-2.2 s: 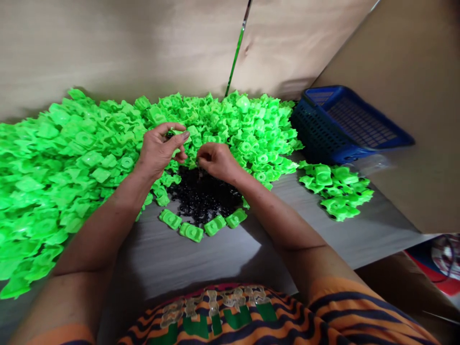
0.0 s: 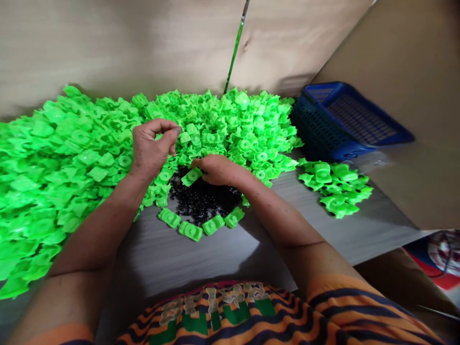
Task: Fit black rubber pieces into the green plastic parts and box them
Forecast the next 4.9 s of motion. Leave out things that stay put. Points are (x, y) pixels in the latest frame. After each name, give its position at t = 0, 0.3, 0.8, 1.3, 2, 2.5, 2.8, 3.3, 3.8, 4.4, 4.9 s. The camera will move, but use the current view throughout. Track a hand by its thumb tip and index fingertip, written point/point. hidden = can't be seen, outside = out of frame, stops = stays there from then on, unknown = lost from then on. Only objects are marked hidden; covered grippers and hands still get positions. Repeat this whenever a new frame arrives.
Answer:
green plastic toy car body: (191, 176) (199, 162) (201, 152) (195, 133) (193, 138) (193, 138) (194, 134) stops
left hand: (180, 128)/(180, 133) (193, 144)/(190, 146) (204, 157)/(200, 152) (200, 141)/(191, 137) (194, 149)/(198, 131) (201, 144)/(196, 134) (201, 138)/(193, 131) stops
right hand: (204, 173)/(192, 168) (211, 160)/(195, 154) (213, 150)/(196, 143) (197, 123)/(205, 137) (191, 131)/(205, 141) (191, 133)/(203, 142) (197, 128)/(206, 134) (191, 135)/(197, 138) (196, 128)/(202, 132) (194, 128)/(203, 139) (195, 132)/(201, 140)

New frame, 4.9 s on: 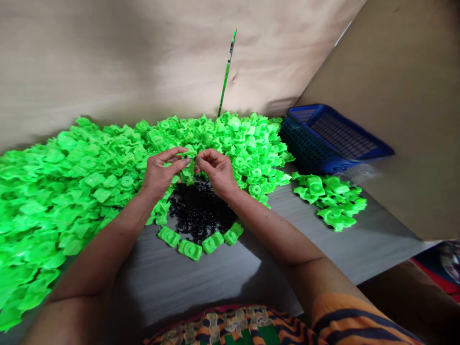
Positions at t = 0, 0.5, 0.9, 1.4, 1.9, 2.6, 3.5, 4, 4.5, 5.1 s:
small black rubber piece: hidden hidden hidden hidden (195, 158) (186, 148) (186, 151) (187, 151) (189, 150) (186, 147)
left hand: (194, 160)/(189, 153) (195, 161)/(189, 154) (194, 162)/(189, 155) (188, 160)/(191, 154) (187, 158)/(189, 153) (185, 163)/(185, 147) (187, 163)/(185, 144) (187, 163)/(188, 147) (190, 169)/(190, 145) (188, 165)/(185, 143)
right hand: (191, 156)/(197, 161) (190, 155)/(196, 162) (189, 156)/(196, 162) (189, 156)/(197, 163) (190, 153)/(198, 161) (187, 189)/(180, 189) (186, 165)/(199, 176) (181, 162)/(197, 173) (183, 157)/(199, 172) (188, 158)/(200, 165)

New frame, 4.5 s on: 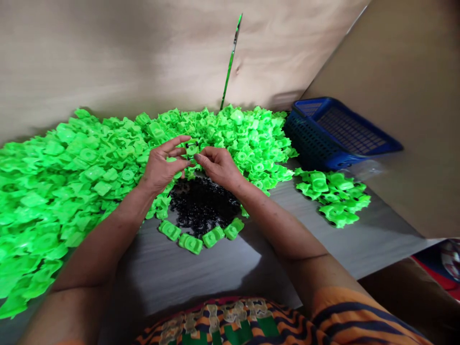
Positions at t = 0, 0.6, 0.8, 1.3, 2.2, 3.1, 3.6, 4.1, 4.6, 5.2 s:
green plastic toy car body: (191, 150) (189, 149) (189, 147) (190, 149) (189, 150) (197, 153) (189, 160) (184, 164) (178, 169) (201, 154)
green plastic toy car body: hidden hidden hidden hidden hidden (174, 168) (174, 174) (182, 179) (172, 177) (188, 155)
small black rubber piece: (190, 144) (188, 141) (188, 141) (189, 142) (188, 142) (199, 149) hidden hidden hidden hidden
left hand: (192, 163)/(192, 138) (190, 159)/(187, 136) (191, 159)/(187, 136) (190, 160)/(188, 137) (189, 158)/(188, 136) (179, 140)/(184, 139) (187, 147)/(181, 150) (193, 143)/(185, 159) (182, 136)/(176, 154) (203, 161)/(194, 145)
right hand: (185, 151)/(201, 166) (189, 151)/(202, 159) (193, 157)/(196, 156) (190, 153)/(195, 158) (189, 153)/(197, 157) (189, 157)/(195, 153) (178, 166)/(192, 169) (174, 177)/(182, 175) (171, 175)/(174, 168) (191, 162)/(197, 154)

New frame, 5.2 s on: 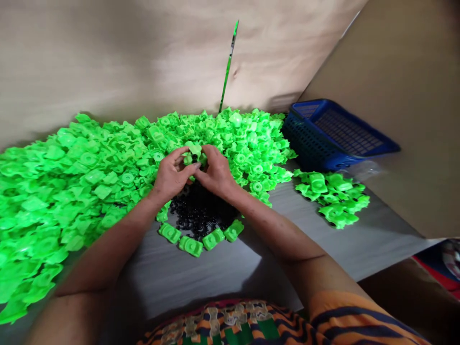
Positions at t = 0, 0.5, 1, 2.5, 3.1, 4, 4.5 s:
left hand: (202, 163)/(193, 148) (195, 162)/(191, 148) (196, 164)/(192, 150) (194, 166)/(192, 149) stops

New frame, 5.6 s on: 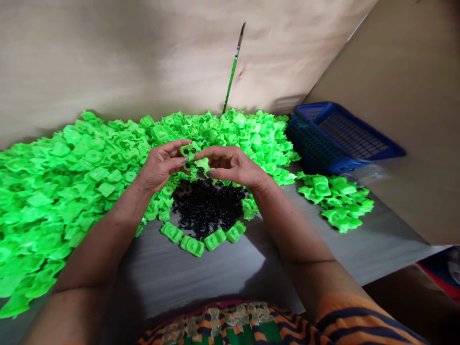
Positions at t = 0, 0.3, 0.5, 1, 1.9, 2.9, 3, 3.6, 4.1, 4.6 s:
green plastic toy car body: (203, 167) (206, 158) (205, 155) (202, 158) (201, 154) (199, 155) (202, 152) (206, 152) (207, 154) (211, 156)
right hand: (203, 175)/(196, 164) (205, 163)/(198, 148) (205, 156)/(198, 140) (203, 160)/(195, 146) (202, 155)/(199, 140) (193, 163)/(194, 147) (195, 160)/(195, 145) (194, 163)/(197, 158) (189, 165)/(198, 158) (196, 167)/(205, 162)

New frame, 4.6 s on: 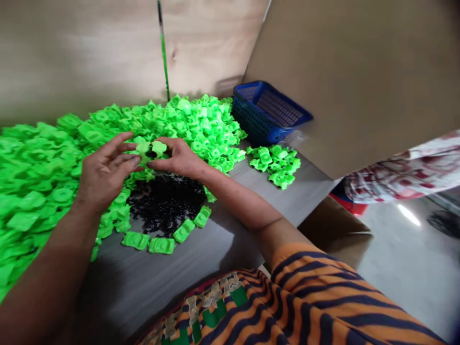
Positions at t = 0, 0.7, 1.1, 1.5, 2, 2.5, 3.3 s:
green plastic toy car body: (159, 149) (293, 147) (294, 148) hidden hidden hidden hidden
bunch of assembled green plastic parts: (275, 164) (275, 164) (275, 164) (284, 166) (296, 167) (307, 176) hidden
left hand: (145, 159)/(135, 136) (148, 168)/(145, 158) (188, 190)/(183, 173) (279, 192)/(271, 154) (278, 188)/(271, 150) (289, 198)/(287, 160) (336, 266)/(352, 245)
right hand: (144, 164)/(154, 156) (288, 153)/(291, 149) (283, 150)/(288, 141) (281, 142)/(281, 141) (286, 144)/(278, 145) (299, 158)/(288, 157) (342, 188)/(335, 192)

